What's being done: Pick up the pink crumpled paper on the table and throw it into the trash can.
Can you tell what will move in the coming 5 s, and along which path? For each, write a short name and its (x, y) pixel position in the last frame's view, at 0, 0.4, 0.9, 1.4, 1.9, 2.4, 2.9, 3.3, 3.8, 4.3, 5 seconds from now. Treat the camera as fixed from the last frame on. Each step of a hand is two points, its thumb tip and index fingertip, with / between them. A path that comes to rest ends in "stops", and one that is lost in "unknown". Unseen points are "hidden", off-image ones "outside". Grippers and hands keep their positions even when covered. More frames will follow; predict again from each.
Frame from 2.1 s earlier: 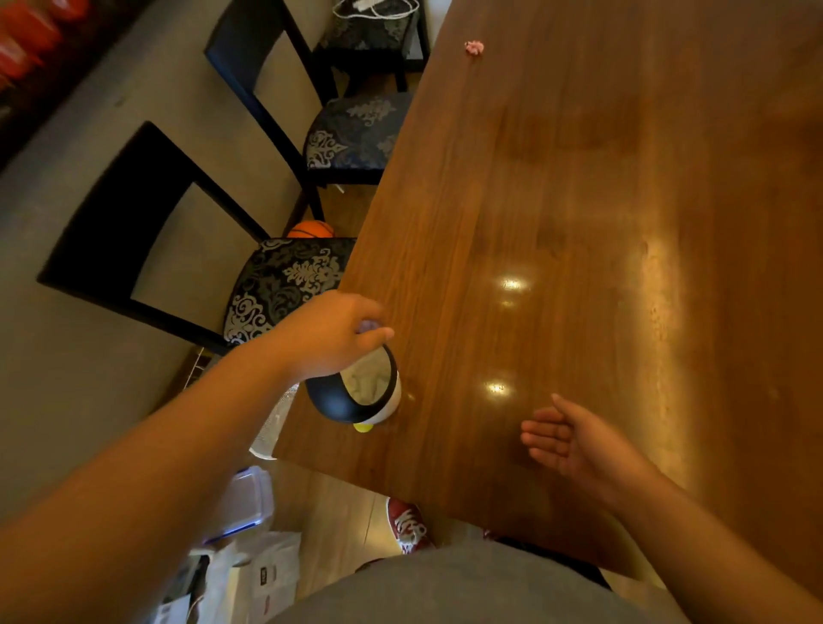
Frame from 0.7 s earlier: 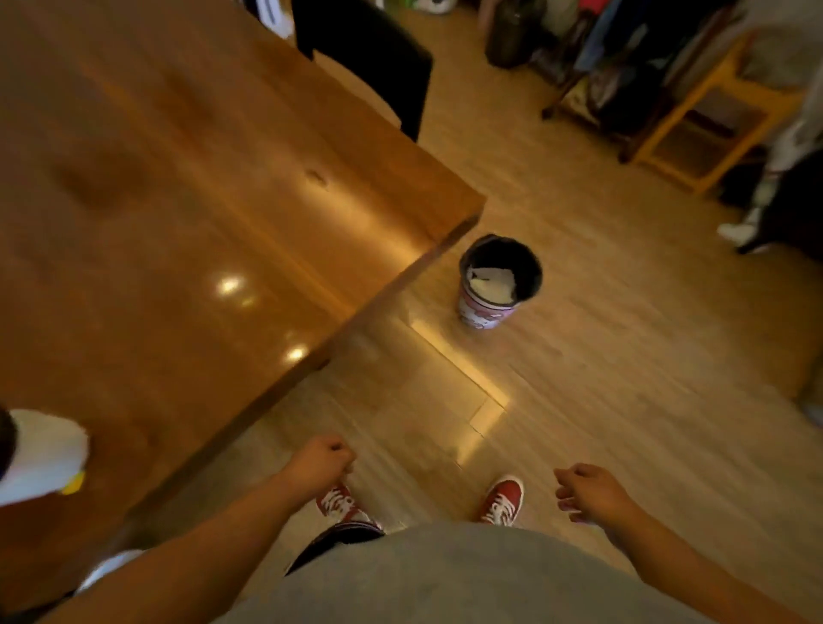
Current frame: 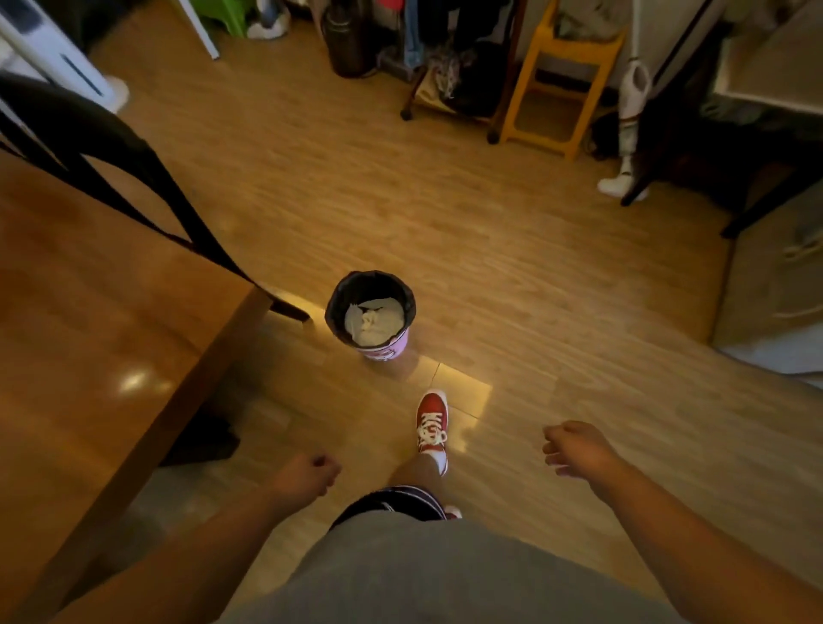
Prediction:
left hand: (337, 463)/(335, 477) (387, 315)/(385, 326) (471, 172)/(466, 187) (401, 189)/(403, 201) (318, 110)/(323, 118) (249, 48)/(255, 55) (186, 84)/(192, 87) (81, 43)/(91, 49) (35, 45)/(43, 45) outside outside
right hand: (542, 429)/(545, 440) (586, 315)/(589, 325) (638, 232)/(644, 241) (507, 99)/(514, 100) (430, 37)/(438, 45) (352, 2)/outside outside outside outside outside outside

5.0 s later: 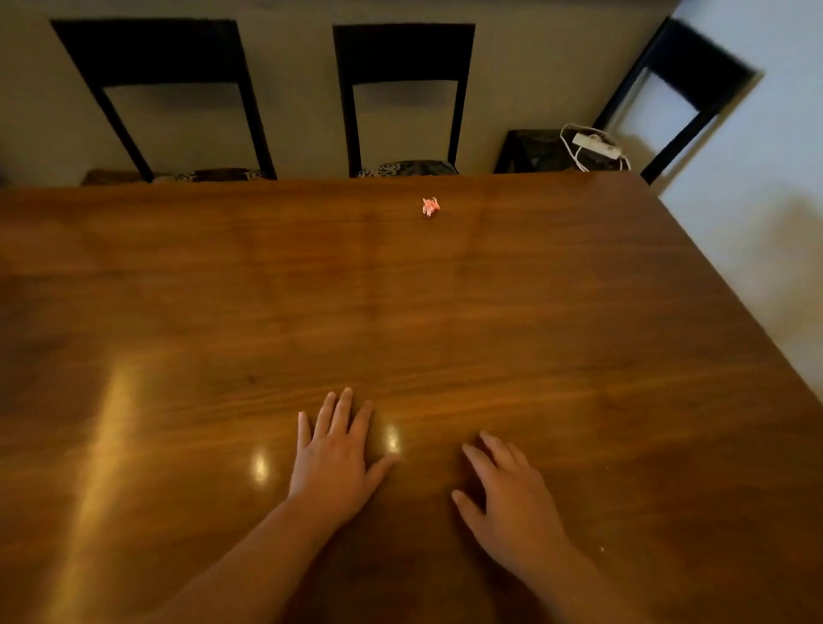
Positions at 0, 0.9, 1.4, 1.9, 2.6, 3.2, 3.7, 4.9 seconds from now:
pink crumpled paper: (431, 206) (431, 206) (422, 208) (437, 306) (542, 576) outside hidden hidden
left hand: (396, 448)/(368, 395) (396, 301)/(377, 276) (396, 304)/(376, 282) (396, 304)/(376, 281) (412, 583)/(386, 527) outside unknown
right hand: (450, 484)/(460, 437) (413, 227)/(426, 199) (417, 208)/(418, 207) (429, 294)/(418, 290) (541, 532)/(512, 543) outside unknown

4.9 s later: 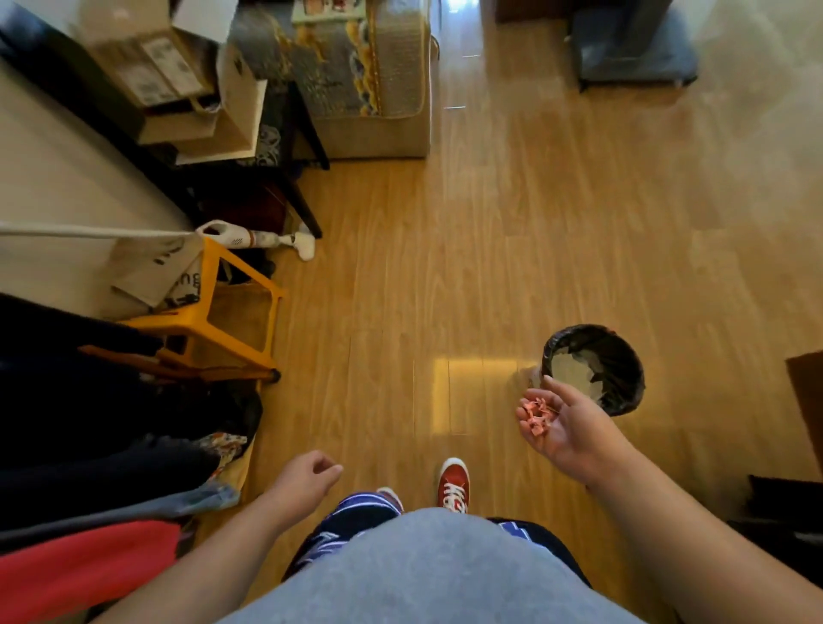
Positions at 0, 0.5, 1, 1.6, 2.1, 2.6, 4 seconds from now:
pink crumpled paper: (539, 416) (513, 240) (596, 202) (688, 80) (788, 63) outside outside
left hand: (342, 467)/(340, 472) (340, 328)/(334, 335) (455, 166)/(449, 172) (521, 102)/(512, 109) (647, 40)/(639, 39) outside outside
right hand: (540, 381)/(520, 392) (517, 215)/(503, 229) (607, 186)/(589, 200) (695, 74)/(684, 76) (804, 64)/(788, 62) outside outside

